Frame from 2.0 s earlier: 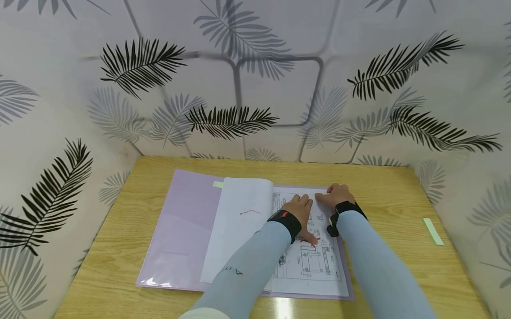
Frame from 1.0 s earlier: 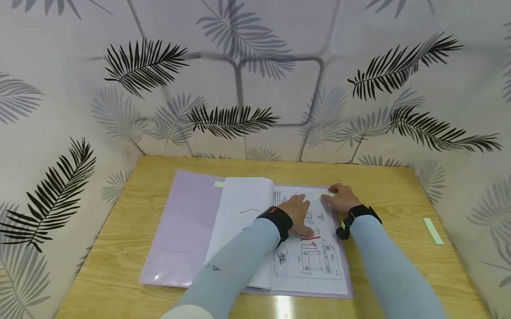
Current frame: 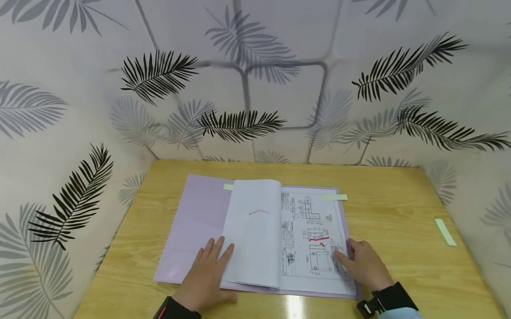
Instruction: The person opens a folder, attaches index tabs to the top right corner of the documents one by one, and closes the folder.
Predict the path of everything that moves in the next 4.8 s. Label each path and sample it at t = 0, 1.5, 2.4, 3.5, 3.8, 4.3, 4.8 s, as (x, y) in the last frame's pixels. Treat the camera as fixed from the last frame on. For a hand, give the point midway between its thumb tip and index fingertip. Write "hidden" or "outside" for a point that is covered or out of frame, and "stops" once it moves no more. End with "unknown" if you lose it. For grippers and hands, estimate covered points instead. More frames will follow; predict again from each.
technical drawing page with red marks: (315, 239) (315, 239) (314, 239) (313, 233) (288, 231) (254, 230) (251, 234)
left hand: (240, 261) (239, 263) (238, 263) (241, 262) (235, 251) (223, 243) (228, 247)
right hand: (336, 239) (335, 242) (328, 245) (317, 231) (292, 221) (271, 227) (267, 229)

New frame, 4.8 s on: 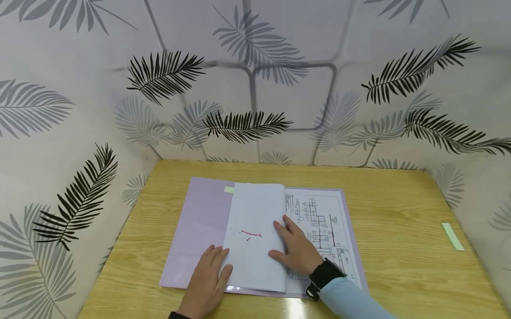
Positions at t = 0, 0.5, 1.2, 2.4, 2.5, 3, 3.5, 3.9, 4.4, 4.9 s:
pad of pale green index tabs: (453, 237) (453, 237) (453, 237) (453, 237) (453, 237) (453, 237) (447, 233) (416, 244) (395, 237) (327, 252)
left hand: (233, 249) (233, 249) (234, 251) (244, 254) (245, 254) (249, 253) (246, 252) (250, 251) (250, 250) (263, 252)

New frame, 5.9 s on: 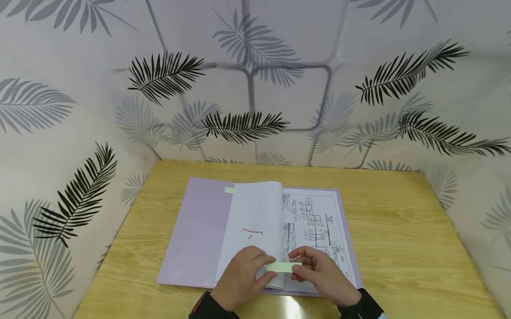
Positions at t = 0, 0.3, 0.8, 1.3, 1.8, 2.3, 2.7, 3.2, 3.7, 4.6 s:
pad of pale green index tabs: (283, 267) (281, 262) (283, 261) (285, 258) (285, 255) (285, 269) (285, 267) (285, 265) (344, 234) (411, 235)
single pale green index tab: hidden hidden hidden hidden (271, 249) (275, 255) (272, 254) (271, 253) (262, 250) (257, 252)
left hand: (276, 260) (275, 255) (278, 255) (280, 251) (272, 247) (275, 247) (274, 246) (272, 246) (262, 244) (258, 247)
right hand: (289, 253) (292, 248) (290, 246) (288, 245) (288, 243) (278, 248) (278, 249) (281, 249) (339, 224) (404, 233)

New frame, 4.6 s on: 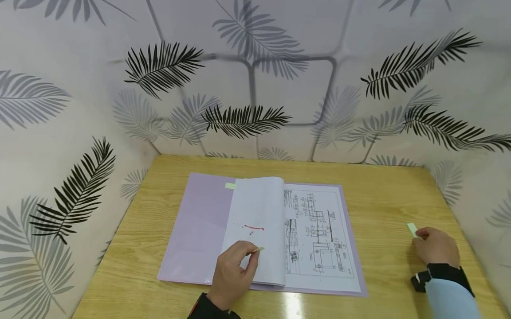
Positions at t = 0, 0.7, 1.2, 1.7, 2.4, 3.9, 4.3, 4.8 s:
pad of pale green index tabs: (414, 232) (443, 229) (442, 222) (444, 226) stops
single pale green index tab: (258, 250) (263, 254) (263, 255) (271, 255) (282, 258) (300, 244) (302, 238) (324, 219)
left hand: (260, 245) (264, 250) (264, 250) (272, 250) (277, 251) (298, 239) (297, 233) (303, 240)
right hand: (407, 230) (434, 231) (434, 222) (356, 216) (282, 251) (296, 237) (301, 230) (312, 215)

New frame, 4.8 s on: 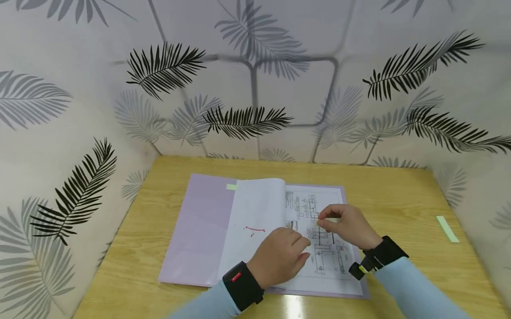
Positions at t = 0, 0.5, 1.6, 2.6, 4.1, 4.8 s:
single pale green index tab: (326, 221) (337, 199) stops
left hand: (305, 242) (312, 241) (325, 228) stops
right hand: (314, 217) (331, 193) stops

